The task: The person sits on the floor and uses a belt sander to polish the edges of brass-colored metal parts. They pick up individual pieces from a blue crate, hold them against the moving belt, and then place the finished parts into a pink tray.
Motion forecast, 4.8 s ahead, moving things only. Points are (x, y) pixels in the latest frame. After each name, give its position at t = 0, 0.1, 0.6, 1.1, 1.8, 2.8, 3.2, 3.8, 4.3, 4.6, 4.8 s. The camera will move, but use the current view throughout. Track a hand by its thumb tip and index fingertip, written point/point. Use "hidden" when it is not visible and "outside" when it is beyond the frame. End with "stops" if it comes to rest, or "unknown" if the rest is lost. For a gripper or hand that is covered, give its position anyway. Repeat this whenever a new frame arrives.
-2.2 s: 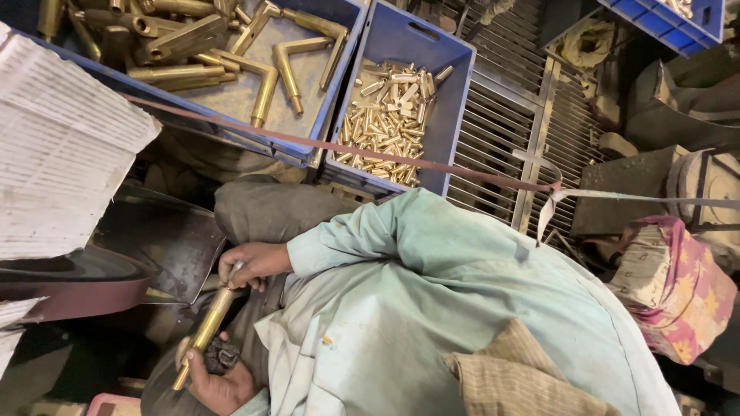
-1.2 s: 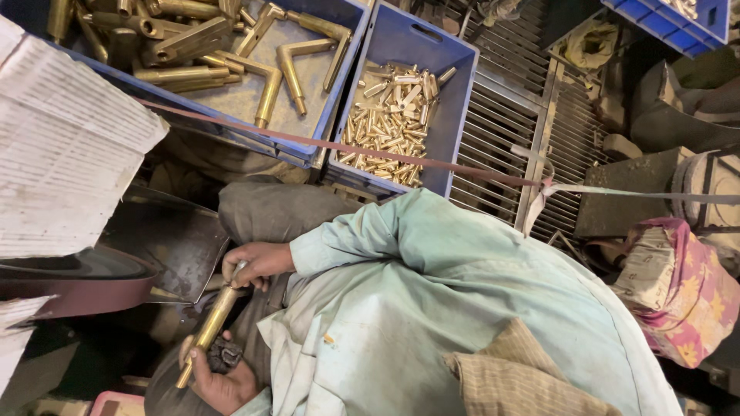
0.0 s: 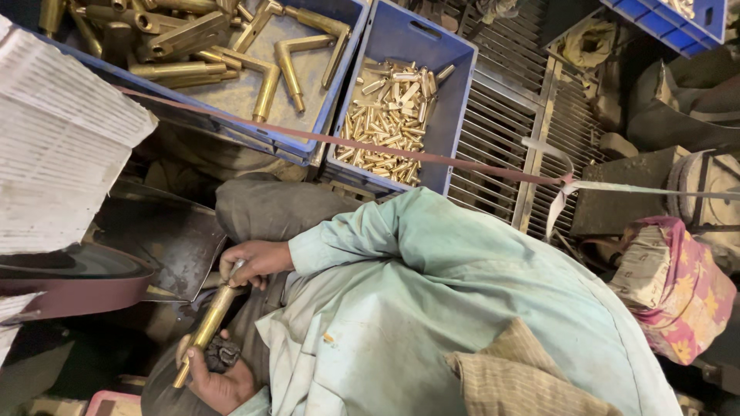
brass L-shaped lever handle: (210, 322) (211, 323) (212, 320) (212, 320) (211, 324) (211, 319) (229, 242) (214, 270) (204, 268) (202, 301) (193, 320)
short steel holding rod: (237, 268) (237, 269) (237, 268) (237, 268) (237, 271) (237, 266) (263, 202) (239, 222) (228, 216) (230, 242) (215, 254)
small dark gray rag: (222, 354) (222, 354) (223, 352) (223, 352) (223, 355) (223, 351) (233, 273) (223, 306) (217, 309) (217, 341) (217, 357)
left hand: (190, 351)/(184, 340) (190, 351)/(184, 339) (190, 349)/(187, 338) (189, 350)/(186, 338) (190, 353)/(187, 342) (192, 349)/(191, 337) (209, 266)/(208, 255) (191, 300)/(187, 288) (189, 305)/(178, 291) (193, 334)/(179, 324) (191, 348)/(168, 348)
right hand: (233, 285)/(228, 283) (233, 285)/(229, 283) (234, 284)/(230, 282) (233, 284)/(229, 282) (234, 287)/(231, 286) (234, 282)/(231, 279) (263, 207)/(255, 203) (238, 228)/(230, 226) (233, 225)/(216, 218) (233, 253)/(221, 245) (224, 266)/(212, 255)

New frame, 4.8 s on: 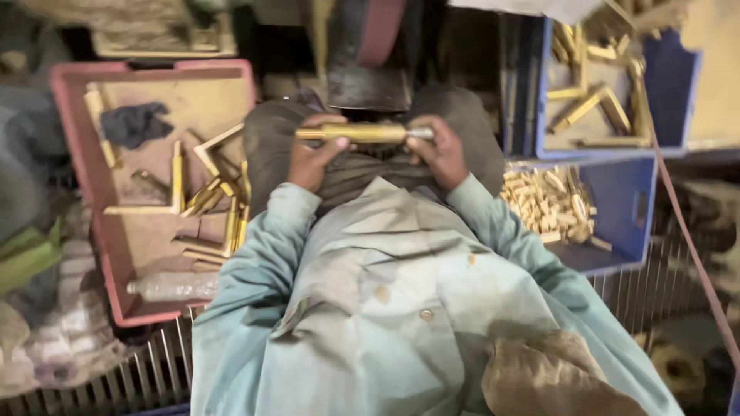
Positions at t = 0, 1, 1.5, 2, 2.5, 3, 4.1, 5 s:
brass L-shaped lever handle: (361, 134) (351, 102) (349, 104) (349, 103) (351, 101) (366, 123) (347, 95) (345, 93)
short steel holding rod: (420, 133) (389, 96) (392, 99) (391, 98) (394, 94) (431, 132) (395, 92) (393, 89)
small dark gray rag: (339, 165) (326, 129) (328, 129) (328, 128) (331, 127) (339, 148) (332, 121) (329, 118)
left hand: (345, 140)/(339, 122) (320, 94)/(325, 99) (322, 94)/(324, 99) (320, 94)/(324, 97) (324, 90)/(330, 98) (344, 128)/(333, 108) (327, 90)/(321, 84) (323, 88)/(321, 83)
right hand: (411, 143)/(415, 131) (381, 98)/(384, 95) (381, 98)/(383, 96) (380, 97)/(381, 95) (384, 96)/(389, 94) (418, 140)/(429, 120) (386, 98)/(389, 91) (384, 95)/(386, 87)

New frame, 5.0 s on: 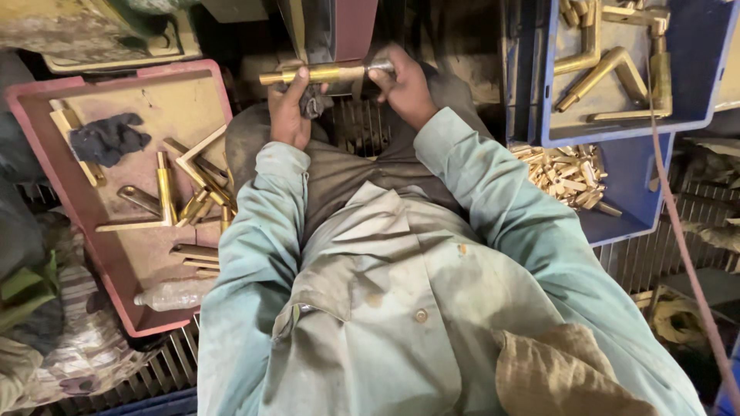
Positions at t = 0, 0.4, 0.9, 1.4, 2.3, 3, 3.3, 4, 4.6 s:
left hand: (303, 69)/(301, 63) (306, 78)/(303, 68) (307, 73)/(305, 79) (305, 72)/(298, 59) (302, 67)/(297, 66) (303, 72)/(297, 65) (311, 78)/(299, 62) (307, 65)/(310, 69) (311, 67)/(295, 48)
right hand: (371, 74)/(373, 65) (375, 78)/(377, 65) (370, 62)/(370, 65) (376, 67)/(380, 53) (370, 60)/(370, 67) (371, 63)/(372, 63) (374, 68)/(377, 56) (371, 52)/(373, 60) (374, 57)/(376, 44)

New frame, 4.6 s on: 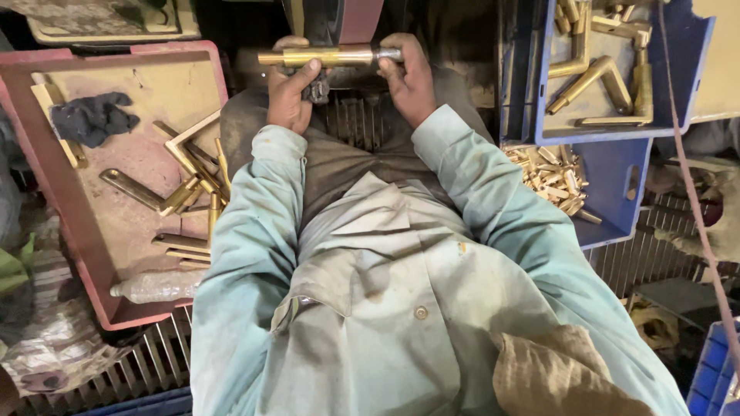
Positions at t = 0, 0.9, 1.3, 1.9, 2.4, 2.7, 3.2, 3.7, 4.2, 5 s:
brass L-shaped lever handle: (330, 55) (331, 63) (332, 63) (355, 98) (357, 125) (356, 119) (378, 108) (364, 112) (358, 119) (367, 104)
short steel holding rod: (388, 54) (375, 56) (370, 57) (425, 143) (424, 179) (421, 176) (410, 173) (405, 165) (405, 165) (399, 153)
left hand: (318, 61)/(303, 41) (306, 51)/(301, 58) (307, 56)/(303, 60) (327, 72)/(322, 60) (331, 102)/(330, 80) (328, 88)/(332, 73) (388, 94)/(380, 79) (350, 78)/(350, 73) (340, 79)/(346, 80) (398, 133)/(350, 80)
right hand: (382, 56)/(385, 43) (375, 41)/(376, 47) (379, 45)/(377, 49) (408, 146)/(416, 123) (403, 187)/(420, 161) (400, 179)/(423, 139) (408, 134)/(392, 136) (394, 159)/(396, 115) (383, 165)/(386, 129) (386, 165)/(396, 130)

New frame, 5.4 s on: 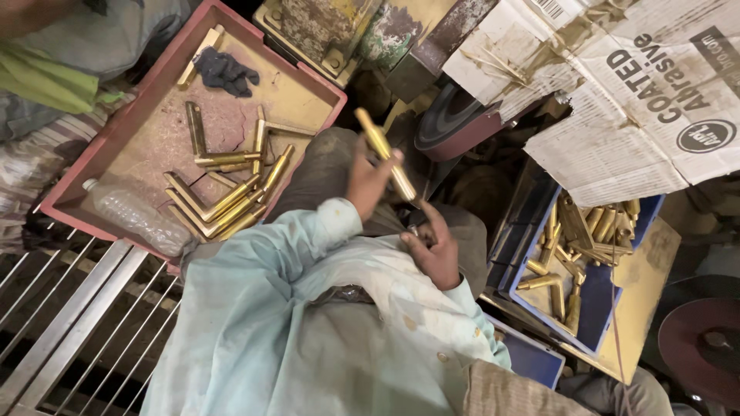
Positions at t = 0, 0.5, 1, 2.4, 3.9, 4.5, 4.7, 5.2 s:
brass L-shaped lever handle: (388, 159) (275, 137) hidden hidden hidden hidden hidden hidden
brass L-shaped lever handle: (540, 266) (540, 266) (540, 266) (537, 249) (597, 286) (567, 260) (533, 226) (525, 238)
short steel holding rod: (421, 220) (413, 237) (400, 212) hidden hidden (476, 221) (467, 219) (441, 227)
small dark gray rag: hidden hidden hidden (390, 179) (431, 190) (429, 187) (429, 186) (453, 190)
left hand: (399, 153)/(379, 129) (284, 134)/(269, 119) (297, 104)/(289, 86) (394, 178)/(398, 166) (439, 194)/(447, 175) (432, 214)/(440, 194) (448, 163)/(443, 159) (457, 197)/(452, 181)
right hand: (404, 235)/(423, 202) (411, 222)/(407, 219) (392, 216)/(392, 206) (488, 231)/(488, 228) (527, 264)/(546, 258) (468, 223)/(473, 204) (461, 220)/(464, 205) (432, 230)/(432, 210)

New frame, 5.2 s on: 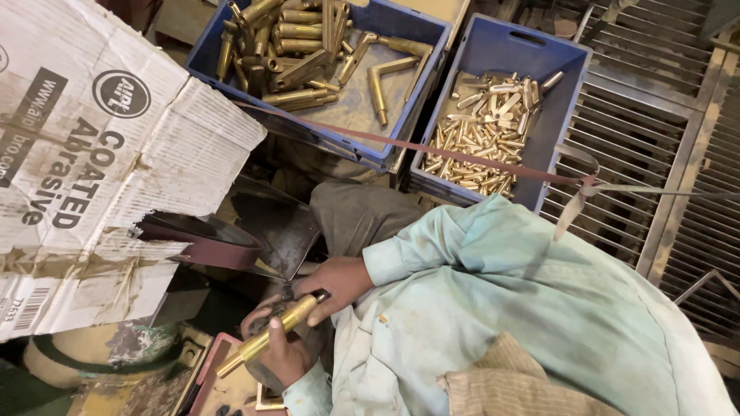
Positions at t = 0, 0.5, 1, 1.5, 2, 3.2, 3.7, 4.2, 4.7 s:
brass L-shaped lever handle: (281, 326) (284, 324) (288, 320) (298, 319) (296, 313) (258, 302) (263, 283) stops
short steel holding rod: (319, 296) (323, 293) (324, 288) (329, 288) (327, 285) (278, 256) (274, 244) stops
left hand: (275, 317)/(264, 310) (289, 311)/(278, 304) (272, 334)/(250, 309) (289, 330)/(276, 319) (283, 326)/(259, 312) (244, 322)/(237, 319) (247, 304)/(252, 301) (247, 302)/(252, 296) (243, 307)/(248, 302)
right hand: (317, 325)/(303, 305) (318, 326)/(306, 302) (318, 321)/(309, 300) (327, 320)/(319, 300) (322, 316)/(314, 297) (281, 265)/(272, 257) (273, 253)/(274, 247) (271, 251)/(270, 246) (268, 256)/(264, 248)

